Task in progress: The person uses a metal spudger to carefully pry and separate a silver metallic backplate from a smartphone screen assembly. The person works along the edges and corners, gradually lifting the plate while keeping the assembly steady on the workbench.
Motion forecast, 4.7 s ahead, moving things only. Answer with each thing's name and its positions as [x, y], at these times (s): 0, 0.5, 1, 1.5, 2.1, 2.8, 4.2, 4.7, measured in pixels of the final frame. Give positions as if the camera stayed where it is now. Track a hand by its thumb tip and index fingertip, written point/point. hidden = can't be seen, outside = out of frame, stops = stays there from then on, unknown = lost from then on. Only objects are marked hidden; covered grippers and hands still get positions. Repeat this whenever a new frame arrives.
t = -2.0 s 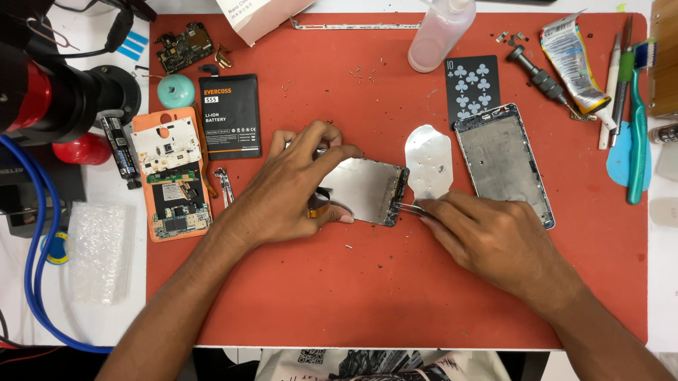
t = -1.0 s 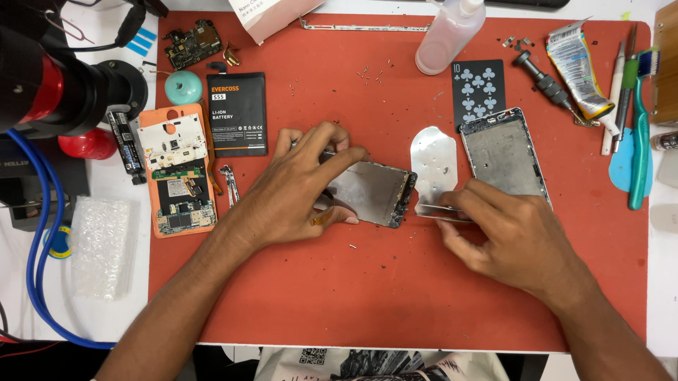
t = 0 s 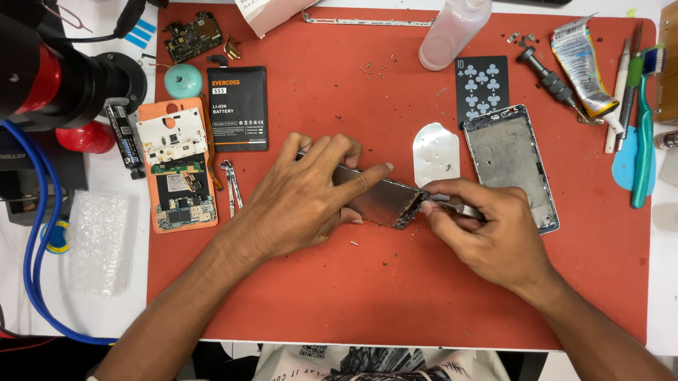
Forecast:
smartphone screen assembly with silver backplate: [369, 197] [367, 190] [375, 192] [380, 186] [319, 214] [324, 230] stops
metal tweezers (prying tool): [462, 208] [474, 209] [480, 206] [493, 209] [483, 208] [400, 201] [396, 205] [397, 214]
left hand: [357, 210]/[385, 165] [309, 205]/[365, 124] [321, 181]/[324, 171] [327, 183]/[338, 170] [332, 164]/[332, 153] [359, 181]/[362, 172] [361, 183]/[363, 177] [361, 179]/[363, 182]
right hand: [427, 205]/[426, 194] [433, 204]/[442, 201] [440, 201]/[446, 195] [448, 194]/[456, 189] [475, 219]/[463, 181] [402, 198]/[398, 195] [425, 195]/[393, 196] [409, 213]/[399, 206]

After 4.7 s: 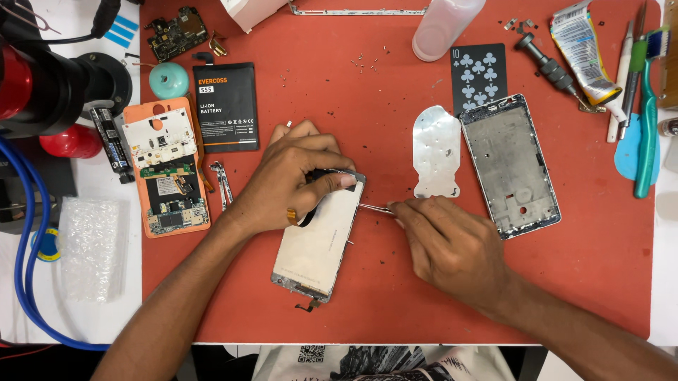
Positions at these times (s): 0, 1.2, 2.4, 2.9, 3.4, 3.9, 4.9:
left hand: [356, 178]/[358, 180] [345, 169]/[343, 176] [348, 174]/[345, 181] [352, 179]/[351, 191] [352, 172]/[350, 182] [353, 175]/[357, 185] [358, 184]/[354, 193]
right hand: [407, 211]/[396, 205] [398, 206]/[391, 202] [395, 207]/[387, 207] [394, 209]/[385, 211] [382, 222]/[375, 219] [389, 209]/[382, 201] [381, 212]/[377, 213]

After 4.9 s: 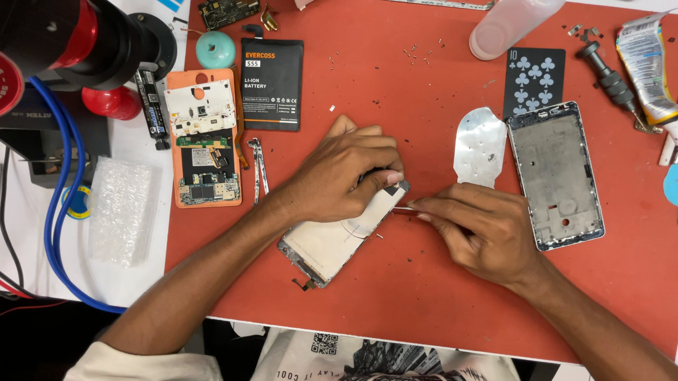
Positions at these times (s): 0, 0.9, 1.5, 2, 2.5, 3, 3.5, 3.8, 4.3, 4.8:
smartphone screen assembly with silver backplate: [342, 226] [344, 230] [345, 230] [348, 227] [347, 226] [349, 225] [347, 223] [350, 216] [354, 203] [353, 203]
metal tweezers (prying tool): [424, 212] [421, 215] [417, 216] [419, 233] [447, 206] [446, 200] [435, 202] [436, 207] [430, 205] [426, 206]
left hand: [398, 177]/[393, 186] [403, 178]/[395, 191] [401, 178]/[397, 189] [401, 171]/[397, 184] [409, 178]/[412, 181] [408, 186]/[387, 168] [381, 228]/[386, 177] [385, 221]/[405, 180] [386, 204]/[403, 182] [390, 200]/[407, 183]
right hand: [420, 208]/[414, 209] [419, 211]/[415, 212] [413, 215]/[409, 213] [415, 230]/[412, 228] [435, 200]/[430, 201] [442, 192]/[423, 194] [441, 195]/[420, 198] [431, 207]/[412, 208] [431, 194]/[429, 205] [426, 196]/[422, 206]

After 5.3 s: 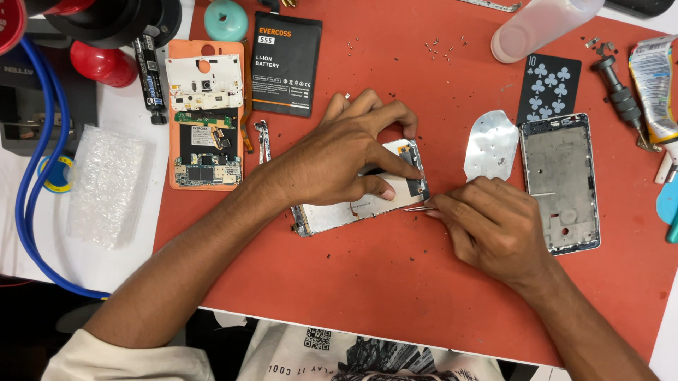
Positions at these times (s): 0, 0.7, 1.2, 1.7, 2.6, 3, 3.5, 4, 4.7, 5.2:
smartphone screen assembly with silver backplate: [361, 197] [365, 186] stops
metal tweezers (prying tool): [436, 208] [472, 206] [490, 188] [438, 209] [438, 210] [439, 214] [439, 211] [456, 213] [464, 214] [474, 214]
left hand: [397, 196]/[421, 181] [389, 200]/[412, 184] [387, 198]/[411, 183] [393, 211]/[412, 184] [396, 214]/[412, 183] [394, 212]/[414, 184] [394, 213]/[416, 185] [394, 208]/[419, 185] stops
right hand: [438, 196]/[434, 204] [487, 199]/[426, 197] [494, 181]/[493, 183] [440, 199]/[436, 209] [439, 204]/[429, 205] [461, 210]/[437, 207] [443, 207]/[440, 206] [440, 211]/[434, 202] [443, 210]/[442, 199] [465, 201]/[449, 200]

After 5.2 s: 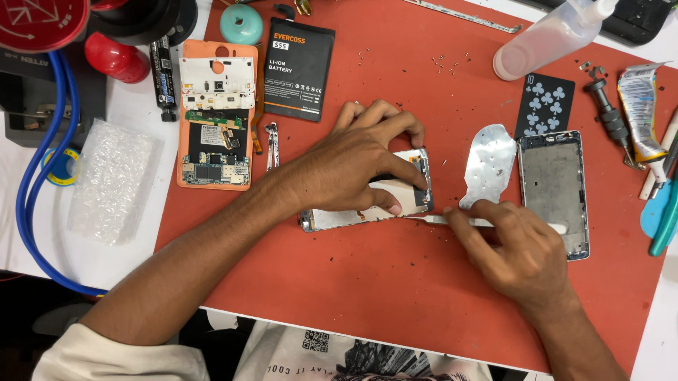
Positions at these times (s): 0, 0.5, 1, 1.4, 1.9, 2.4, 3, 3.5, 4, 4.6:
smartphone screen assembly with silver backplate: [372, 188] [372, 188] [373, 188] [376, 188] [382, 184] [386, 182] [389, 174] [390, 169] stops
metal tweezers (prying tool): [475, 222] [474, 225] [474, 226] [470, 222] [467, 219] [482, 211] [479, 199] [484, 198] [474, 194] [479, 196]
left hand: [399, 214]/[422, 192] [398, 214]/[423, 192] [400, 211]/[423, 193] [410, 206]/[428, 190] [416, 202]/[432, 181] [420, 199]/[439, 178] [422, 168]/[440, 151] [422, 165]/[439, 145] [420, 158]/[433, 139] [416, 148]/[434, 137]
right hand: [466, 209]/[451, 208] [461, 204]/[459, 219] [454, 206]/[454, 212] [457, 208]/[462, 219] [457, 205]/[472, 222] [465, 210]/[469, 193] [474, 198]/[481, 186] [470, 201]/[480, 187] [472, 191]/[475, 189] [487, 189]/[491, 207]

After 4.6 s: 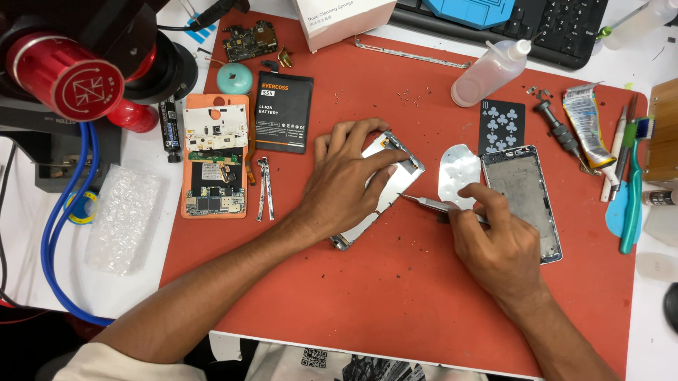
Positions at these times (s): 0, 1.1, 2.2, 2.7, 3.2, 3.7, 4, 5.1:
smartphone screen assembly with silver backplate: [370, 187] [371, 190] [371, 191] [370, 192] [369, 194] [369, 196] [372, 209] [373, 210]
metal tweezers (prying tool): [451, 208] [450, 217] [442, 215] [440, 217] [440, 217] [446, 225] [436, 220] [458, 231]
left hand: [389, 170]/[403, 159] [387, 176]/[406, 167] [391, 178]/[406, 167] [390, 179]/[407, 166] [389, 184]/[406, 170] [392, 188]/[408, 175] [400, 195]/[410, 190] [400, 191]/[408, 187]
right hand: [457, 201]/[463, 217] [448, 200]/[458, 221] [449, 200]/[455, 223] [448, 207]/[456, 225] [447, 207]/[455, 223] [435, 223]/[430, 213] [438, 225]/[446, 227] [441, 223]/[451, 211]

